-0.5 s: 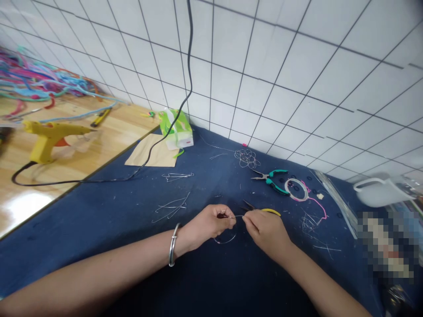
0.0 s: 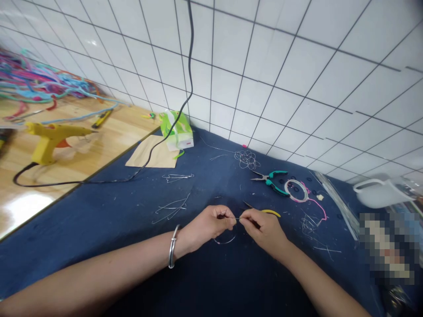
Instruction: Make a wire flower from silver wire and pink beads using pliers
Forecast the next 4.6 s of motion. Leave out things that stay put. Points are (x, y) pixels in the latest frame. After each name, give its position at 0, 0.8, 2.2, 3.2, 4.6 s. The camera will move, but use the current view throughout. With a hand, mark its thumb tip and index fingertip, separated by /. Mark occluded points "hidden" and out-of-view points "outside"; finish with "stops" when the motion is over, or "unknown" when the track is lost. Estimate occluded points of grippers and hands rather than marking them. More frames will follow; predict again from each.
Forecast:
silver wire ring with petal loops: (225, 231) (227, 231) (226, 230) (224, 227) (224, 221)
yellow-handled pliers: (260, 211) (260, 211) (260, 211) (256, 214) (252, 219)
left hand: (236, 219)/(234, 224) (236, 216)/(233, 224) (237, 216)/(234, 220) (233, 213)/(230, 216) (232, 209)/(230, 212)
right hand: (244, 220)/(241, 222) (243, 221)/(241, 222) (242, 218)/(242, 219) (254, 224)/(256, 206) (254, 231)/(254, 215)

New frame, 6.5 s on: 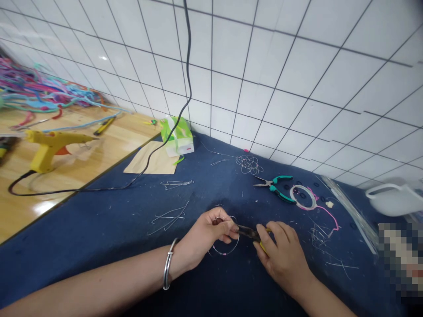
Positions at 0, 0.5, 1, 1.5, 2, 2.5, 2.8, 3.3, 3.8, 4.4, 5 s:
silver wire ring with petal loops: (225, 237) (224, 235) (225, 237) (226, 237) (225, 238) (226, 238) (226, 237) (225, 216) (225, 217) (228, 229) (229, 236)
yellow-handled pliers: (256, 236) (257, 234) (256, 235) (257, 235) (255, 236) (255, 236) (255, 235) (253, 217) (249, 214) (253, 216) (255, 210)
left hand: (233, 222)/(230, 225) (232, 220)/(231, 225) (233, 220)/(232, 225) (233, 222)/(232, 226) (234, 223)/(232, 227) (233, 222)/(231, 226) (233, 221)/(232, 225) (230, 201)/(229, 206) (228, 201)/(228, 206) (237, 214)/(235, 218) (242, 221)/(240, 225)
right hand: (260, 243)/(257, 227) (262, 243)/(260, 226) (261, 242)/(261, 225) (262, 243)/(261, 228) (262, 244)/(258, 229) (261, 246)/(255, 229) (260, 244)/(256, 230) (254, 224)/(256, 209) (251, 222)/(250, 209) (251, 223)/(249, 210) (250, 223)/(246, 227)

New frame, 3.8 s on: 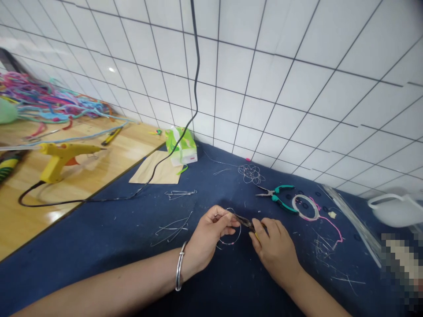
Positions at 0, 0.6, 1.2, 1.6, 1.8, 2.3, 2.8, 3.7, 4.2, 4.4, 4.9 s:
silver wire ring with petal loops: (229, 230) (232, 242) (233, 250) (233, 245) (233, 246) (234, 251) (235, 248) (239, 256) (236, 256) stops
left hand: (232, 213)/(232, 218) (241, 227)/(239, 231) (246, 234)/(244, 238) (244, 229)/(243, 234) (245, 229)/(241, 235) (246, 233)/(243, 237) (245, 233)/(240, 235) (245, 234)/(244, 236) (245, 230)/(246, 240) stops
right hand: (255, 235)/(253, 220) (254, 235)/(252, 222) (253, 236)/(249, 239) (251, 238)/(248, 240) (250, 238)/(247, 241) (251, 235)/(248, 239) (249, 242)/(246, 240) (254, 242)/(249, 237) (253, 241)/(247, 245) (253, 241)/(248, 245) (251, 242)/(247, 250)

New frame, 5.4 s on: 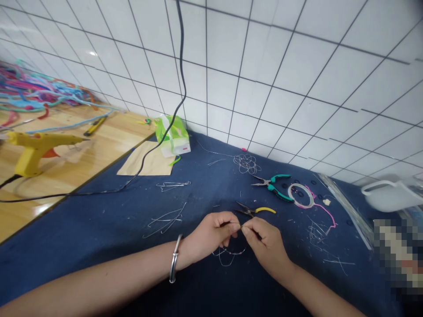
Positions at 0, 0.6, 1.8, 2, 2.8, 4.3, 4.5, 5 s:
silver wire ring with petal loops: (229, 247) (232, 247) (227, 238) (227, 239) (221, 233) (223, 235) stops
yellow-handled pliers: (254, 211) (254, 211) (254, 215) (253, 216) (254, 225) (255, 229) (257, 223) (256, 225)
left hand: (241, 225)/(239, 235) (238, 230)/(246, 236) (236, 217)/(236, 223) (237, 220)/(236, 221) (231, 213)/(231, 216) (232, 220)/(232, 224) (232, 216)/(230, 219) (233, 216)/(231, 220)
right hand: (246, 229)/(244, 237) (247, 231)/(247, 237) (253, 226)/(256, 205) (257, 223)/(253, 211) (257, 232)/(253, 225) (259, 230)/(254, 233) (261, 231)/(260, 218) (259, 234)/(259, 220)

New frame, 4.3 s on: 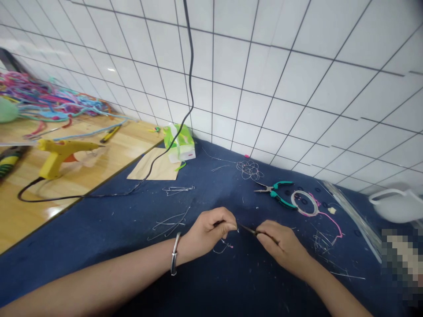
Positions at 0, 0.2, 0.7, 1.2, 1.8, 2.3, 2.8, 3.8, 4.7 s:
right hand: (260, 236)/(256, 239) (263, 237)/(262, 223) (261, 240)/(261, 225) (261, 240)/(261, 226) (261, 241)/(260, 227) (261, 240)/(260, 227) (260, 238)/(261, 226) (261, 239)/(261, 227) (258, 240)/(257, 249)

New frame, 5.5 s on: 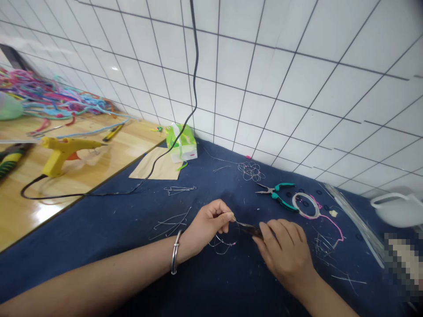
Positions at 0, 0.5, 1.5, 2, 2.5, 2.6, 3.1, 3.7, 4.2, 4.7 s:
silver wire ring with petal loops: (223, 237) (225, 237) (226, 239) (227, 241) (229, 249) (230, 249) (234, 249) (233, 253) (234, 247) (233, 245)
yellow-handled pliers: (255, 232) (252, 227) (253, 232) (260, 226) (266, 226) stops
left hand: (233, 213)/(232, 218) (232, 212)/(231, 218) (234, 217)/(232, 221) (237, 220)/(237, 222) (245, 236)/(241, 236) (245, 237)/(241, 238) (244, 235)/(239, 239) (245, 239)/(240, 242) (243, 234)/(239, 237) (243, 230)/(241, 234)
right hand: (261, 239)/(261, 226) (258, 236)/(257, 224) (258, 241)/(255, 228) (261, 229)/(258, 223) (246, 241)/(246, 244) (245, 244)/(246, 244) (256, 235)/(254, 240) (249, 241)/(248, 244) (251, 239)/(249, 241) (245, 243)/(247, 240)

